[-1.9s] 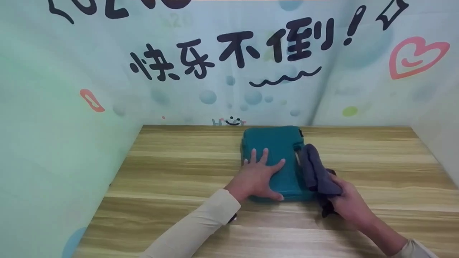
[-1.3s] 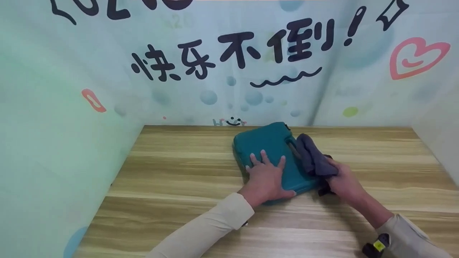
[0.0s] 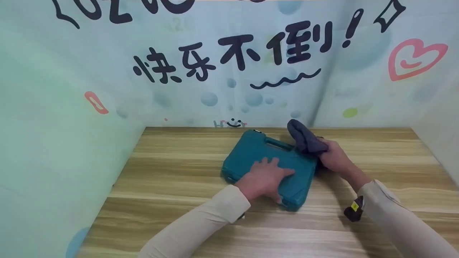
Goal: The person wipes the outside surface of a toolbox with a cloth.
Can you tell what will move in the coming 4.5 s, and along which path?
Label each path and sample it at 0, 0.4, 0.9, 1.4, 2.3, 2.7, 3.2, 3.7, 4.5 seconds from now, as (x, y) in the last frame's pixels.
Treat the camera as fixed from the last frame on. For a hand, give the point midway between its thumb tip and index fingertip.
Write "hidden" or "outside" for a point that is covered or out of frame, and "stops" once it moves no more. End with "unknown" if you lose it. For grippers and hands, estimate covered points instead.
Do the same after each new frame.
dark gray cloth: (306, 140) (308, 141) (307, 145) (310, 150) (314, 169) (310, 154) (305, 142) (302, 140) (307, 154)
left hand: (288, 182) (287, 180) (294, 181) (297, 178) (295, 173) (295, 172) (294, 172) (291, 173) (290, 172)
right hand: (310, 141) (310, 142) (312, 144) (312, 152) (313, 171) (311, 158) (309, 151) (307, 147) (309, 158)

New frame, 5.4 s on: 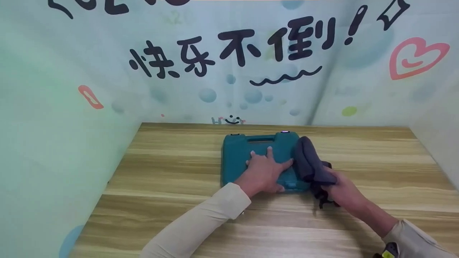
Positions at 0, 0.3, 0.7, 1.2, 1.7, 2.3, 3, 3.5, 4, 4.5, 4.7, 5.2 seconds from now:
teal plastic toolbox: (265, 163) (264, 162) (265, 162) (266, 162) (267, 163) (265, 164) (264, 169) (273, 171) (274, 169) stops
dark gray cloth: (313, 166) (314, 165) (312, 161) (309, 153) (312, 162) (311, 159) (309, 149) (300, 137) (299, 135) (303, 140) (305, 143) (307, 157)
left hand: (286, 169) (277, 168) (260, 158) (264, 159) (263, 159) (267, 160) (275, 172) (277, 183) (283, 176) (285, 175) unknown
right hand: (314, 170) (314, 168) (314, 164) (311, 158) (313, 164) (315, 162) (313, 149) (305, 138) (304, 135) (303, 142) (306, 147) (309, 162)

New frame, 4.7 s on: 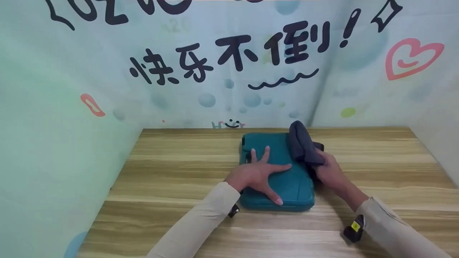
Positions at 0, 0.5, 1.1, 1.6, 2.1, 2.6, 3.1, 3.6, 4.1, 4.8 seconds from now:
dark gray cloth: (304, 145) (307, 159) (310, 171) (311, 171) (306, 153) (304, 144) (306, 153) (310, 169) (312, 177) (312, 179)
right hand: (305, 149) (309, 164) (312, 173) (313, 174) (308, 156) (306, 147) (307, 158) (311, 172) (313, 180) (315, 181)

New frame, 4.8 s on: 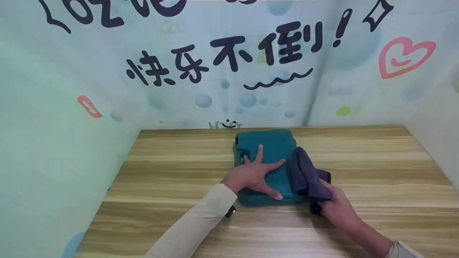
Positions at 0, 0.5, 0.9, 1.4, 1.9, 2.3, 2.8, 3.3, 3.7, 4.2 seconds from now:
dark gray cloth: (308, 177) (305, 165) (300, 154) (301, 144) (300, 139) (300, 138) (299, 139) (301, 142) (303, 147) (307, 165)
left hand: (281, 172) (283, 168) (285, 164) (293, 178) (277, 171) (268, 166) (269, 165) stops
right hand: (310, 179) (306, 164) (305, 153) (306, 142) (305, 137) (305, 136) (303, 135) (304, 141) (304, 150) (308, 171)

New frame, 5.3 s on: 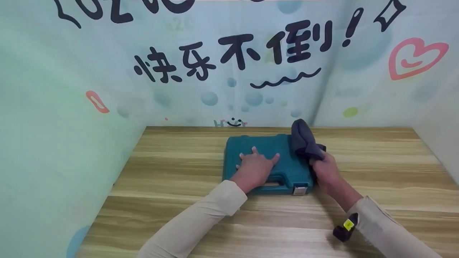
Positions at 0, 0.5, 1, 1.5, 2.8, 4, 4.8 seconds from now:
teal plastic toolbox: (268, 165) (268, 165) (267, 165) (267, 164) (267, 165) (274, 178) (270, 181)
dark gray cloth: (306, 143) (302, 136) (307, 150) (311, 164) (311, 161) (311, 158) (309, 151)
left hand: (269, 158) (269, 157) (268, 156) (268, 157) (253, 160) (255, 178) (264, 184)
right hand: (308, 151) (305, 145) (310, 159) (311, 168) (313, 165) (314, 157) (312, 151)

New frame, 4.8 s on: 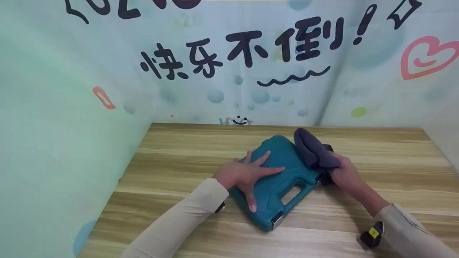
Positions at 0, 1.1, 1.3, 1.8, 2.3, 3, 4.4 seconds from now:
teal plastic toolbox: (276, 181) (279, 182) (278, 180) (276, 168) (275, 166) (275, 167) (273, 162)
dark gray cloth: (316, 151) (315, 147) (315, 149) (311, 166) (308, 167) (305, 152) (312, 173)
left hand: (270, 183) (287, 184) (288, 181) (285, 167) (285, 167) (285, 167) (281, 161)
right hand: (319, 151) (316, 147) (315, 152) (310, 170) (313, 170) (312, 154) (313, 177)

